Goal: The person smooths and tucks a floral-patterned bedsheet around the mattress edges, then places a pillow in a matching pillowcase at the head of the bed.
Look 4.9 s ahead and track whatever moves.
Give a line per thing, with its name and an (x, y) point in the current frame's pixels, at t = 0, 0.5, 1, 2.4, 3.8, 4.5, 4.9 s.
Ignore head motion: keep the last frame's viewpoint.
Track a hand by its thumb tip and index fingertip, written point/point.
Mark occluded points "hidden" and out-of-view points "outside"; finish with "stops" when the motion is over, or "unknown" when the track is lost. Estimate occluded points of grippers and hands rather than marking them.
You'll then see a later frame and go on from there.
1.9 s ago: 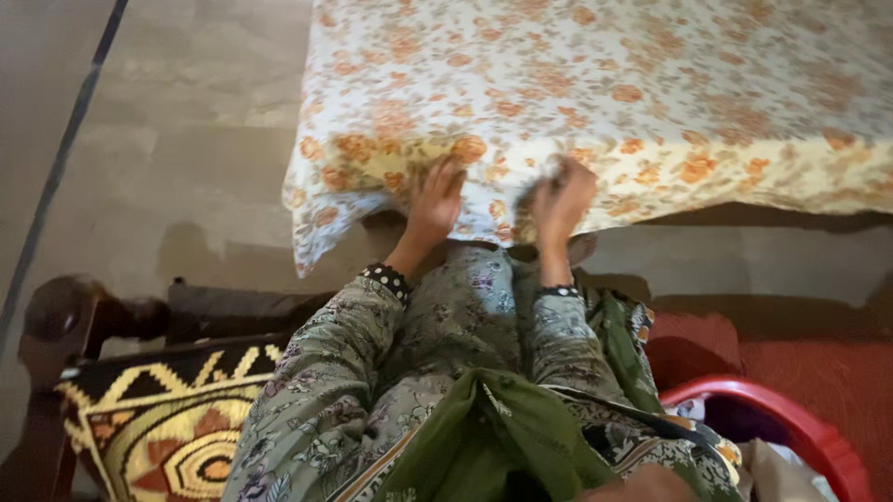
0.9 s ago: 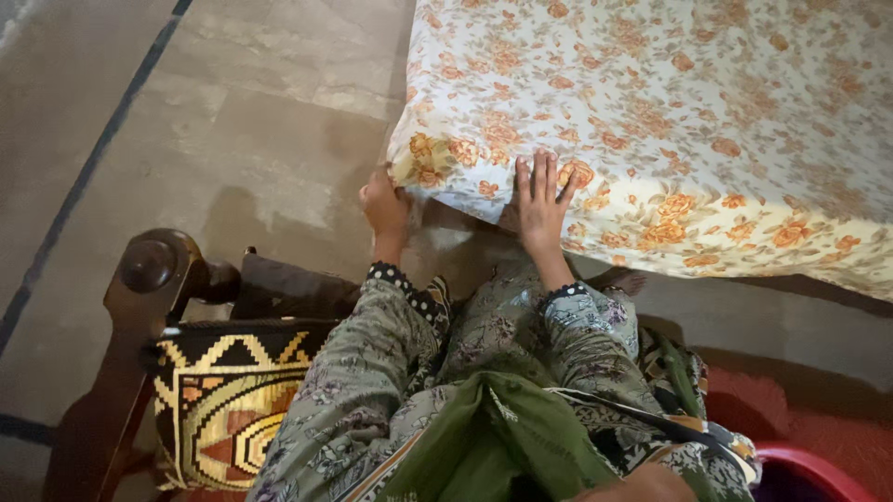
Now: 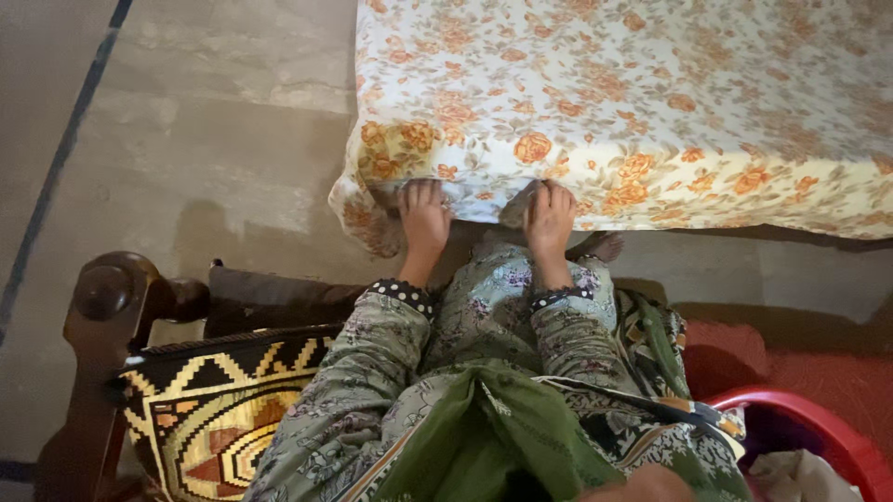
floral bedsheet: (607, 112) (601, 108) (595, 109) (607, 97) (579, 124) (564, 122) (574, 126)
left hand: (452, 209)/(438, 182) (409, 188)/(387, 167) (396, 181)/(379, 178) (362, 121)/(370, 118) (318, 128)/(328, 121) (314, 194)/(298, 193) (446, 205)/(437, 184)
right hand: (531, 202)/(539, 184) (538, 205)/(559, 183) (524, 199)/(553, 179) (668, 142)/(647, 129) (616, 201)/(621, 203) (494, 204)/(495, 192) (478, 213)/(491, 188)

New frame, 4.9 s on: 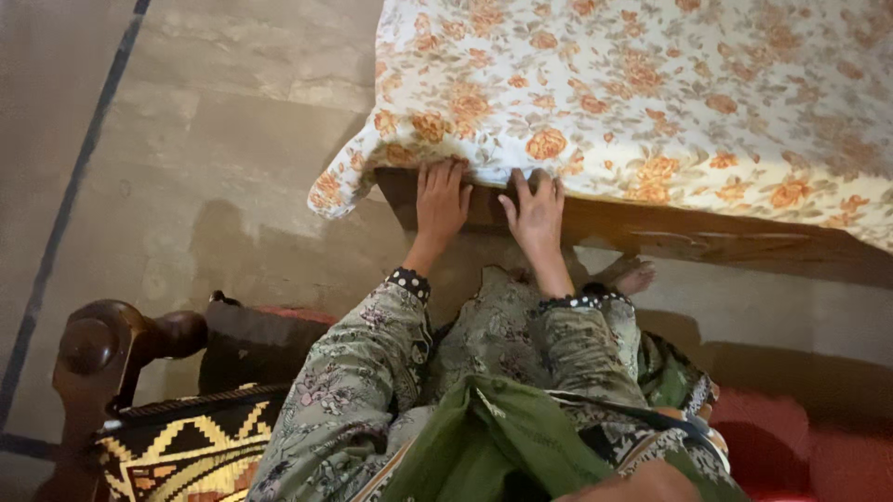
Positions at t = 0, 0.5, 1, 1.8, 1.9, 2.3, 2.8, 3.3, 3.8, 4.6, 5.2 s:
floral bedsheet: (621, 105) (641, 108) (690, 114) (711, 125) (716, 116) (729, 118) (732, 109) (712, 80) (693, 70) (712, 45) (749, 113)
left hand: (469, 186)/(461, 163) (480, 189)/(462, 162) (478, 188)/(463, 168) (675, 229)/(653, 193) (675, 227)/(651, 191) (651, 236)/(646, 194) (639, 221)/(622, 188) (529, 171)/(503, 126) (516, 188)/(489, 148) (468, 165)/(428, 136) (674, 226)/(649, 184)
right hand: (503, 197)/(519, 171) (498, 193)/(519, 166) (541, 190)/(541, 180) (706, 205)/(711, 198) (707, 201)/(710, 197) (721, 205)/(721, 199) (661, 199)/(673, 191) (547, 185)/(570, 138) (519, 196)/(541, 154) (473, 202)/(489, 150) (703, 208)/(730, 177)

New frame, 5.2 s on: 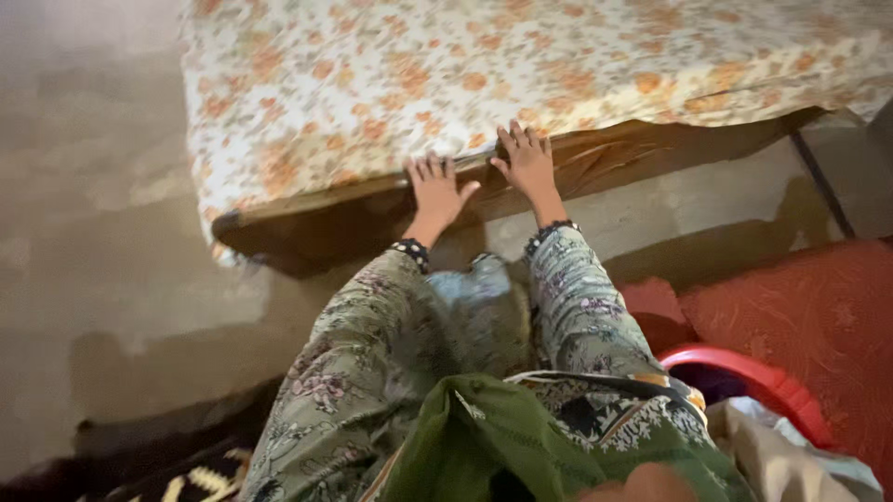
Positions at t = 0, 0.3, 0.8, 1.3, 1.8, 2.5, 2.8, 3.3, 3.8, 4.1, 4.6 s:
floral bedsheet: (488, 77) (474, 46) (457, 35) (451, 39) outside outside outside outside (643, 16) (646, 14) (689, 14)
left hand: (475, 183)/(447, 155) (549, 160)/(529, 130) (551, 155)/(553, 125) (574, 159)/(565, 125) (626, 126)/(620, 81) (724, 70)/(711, 30) (708, 85)/(692, 66) (721, 100)/(705, 85) (728, 106)/(709, 94) (731, 93)/(708, 91) (741, 92)/(725, 81)
right hand: (492, 160)/(502, 128) (546, 128)/(555, 123) (570, 132)/(567, 135) (599, 140)/(613, 123) (657, 96)/(660, 72) (765, 42)/(754, 28) (749, 84)/(737, 69) (722, 117)/(716, 101) (754, 86)/(761, 69) (739, 81)/(745, 70) (774, 42)/(789, 28)

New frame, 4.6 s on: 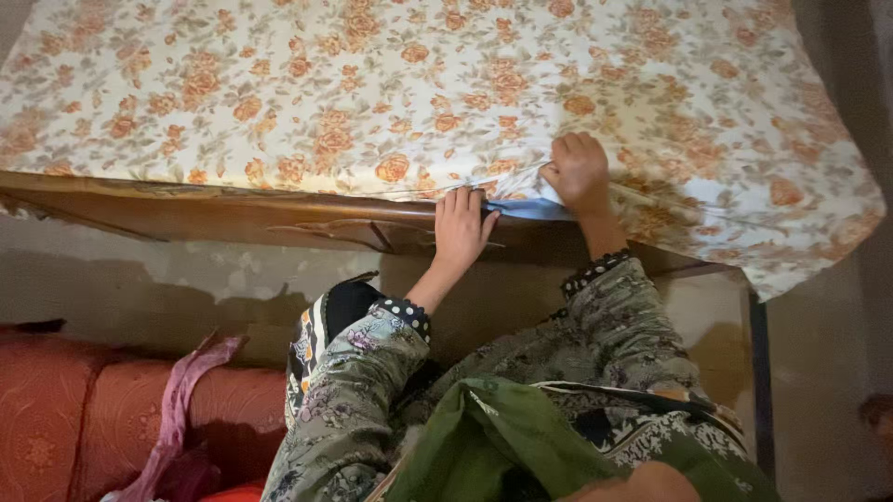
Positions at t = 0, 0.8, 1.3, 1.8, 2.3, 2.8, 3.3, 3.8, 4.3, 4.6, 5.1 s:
floral bedsheet: (433, 105) (449, 125) (459, 137) (476, 129) (461, 131) (472, 130) (457, 124) (443, 108) (445, 111) (466, 100) (500, 91)
left hand: (497, 213)/(479, 195) (485, 193)/(490, 182) (482, 191)/(487, 184) (473, 182)/(482, 173) (462, 197)/(450, 192) (484, 226)/(469, 200) (507, 237)/(484, 197) (501, 240)/(485, 206) (496, 227)/(482, 209) (494, 216)/(481, 215) (490, 213)/(477, 210)
right hand: (547, 166)/(558, 156) (529, 170)/(532, 147) (513, 214)/(519, 198) (540, 181)/(547, 174) (536, 180)/(545, 166) (527, 211)/(540, 200) (535, 226)/(545, 212) (546, 232)/(558, 236) (510, 228)/(535, 215) (517, 221)/(533, 218) (587, 204)/(594, 196)

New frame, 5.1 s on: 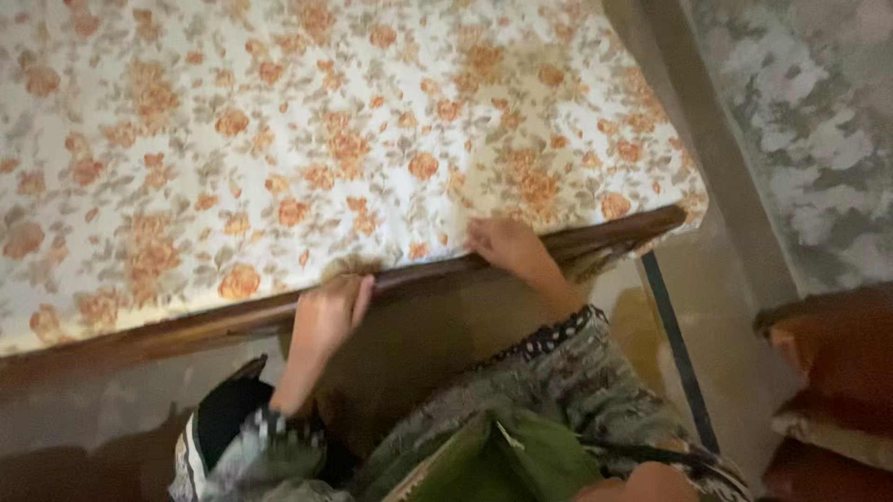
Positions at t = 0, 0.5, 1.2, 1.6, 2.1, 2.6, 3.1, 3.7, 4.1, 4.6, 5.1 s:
floral bedsheet: (335, 139) (305, 135) (269, 128) (266, 126) (274, 125) (296, 121) (308, 113) (332, 107) (361, 111) (354, 100) (380, 94)
left hand: (365, 273)/(351, 272) (344, 219)/(302, 187) (342, 233)/(315, 227) (362, 226)/(341, 216) (439, 227)/(421, 233) (504, 199)/(487, 175) (524, 201)/(521, 196) (561, 192)/(545, 181) (596, 179)/(597, 175) (617, 189)/(605, 181) (645, 176)/(639, 168)
right hand: (463, 232)/(469, 220) (402, 246)/(407, 193) (393, 240)/(416, 228) (441, 194)/(453, 184) (460, 208)/(487, 219) (552, 176)/(547, 154) (574, 184)/(575, 181) (644, 165)/(635, 162) (666, 159)/(672, 150) (694, 150)/(700, 144) (723, 158)/(733, 162)

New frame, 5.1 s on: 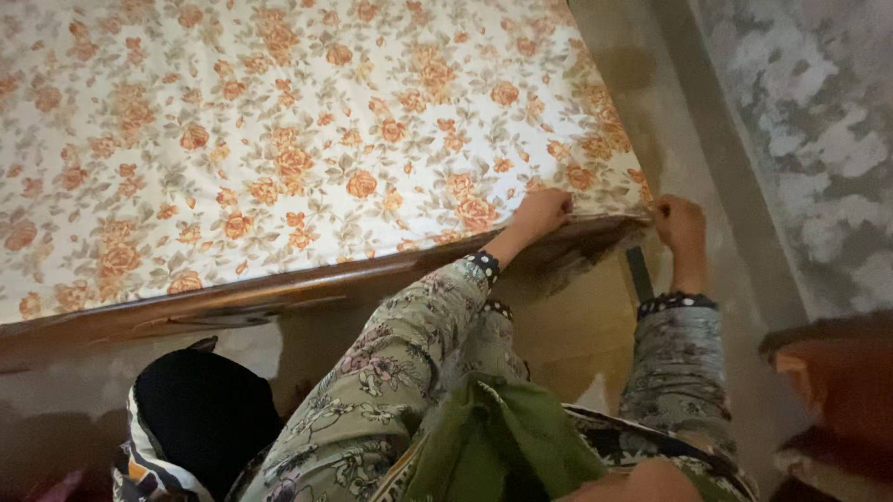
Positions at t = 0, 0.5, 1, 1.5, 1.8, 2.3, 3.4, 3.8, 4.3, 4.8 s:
floral bedsheet: (307, 137) (286, 136) (258, 131) (258, 143) (257, 144) (240, 131) (236, 113) (196, 73) stops
left hand: (567, 215)/(563, 206) (472, 219)/(464, 208) (298, 266)/(279, 248) (257, 255)/(253, 251) (260, 262)/(258, 255) (288, 262)/(271, 262) (382, 155)/(370, 90) (383, 119)/(357, 4) (398, 37)/outside outside
right hand: (647, 201)/(657, 206) (506, 188)/(510, 183) (321, 262)/(313, 238) (306, 247)/(304, 248) (314, 258)/(311, 260) (311, 276)/(316, 265) (395, 127)/(391, 94) (382, 87)/(386, 19) outside outside

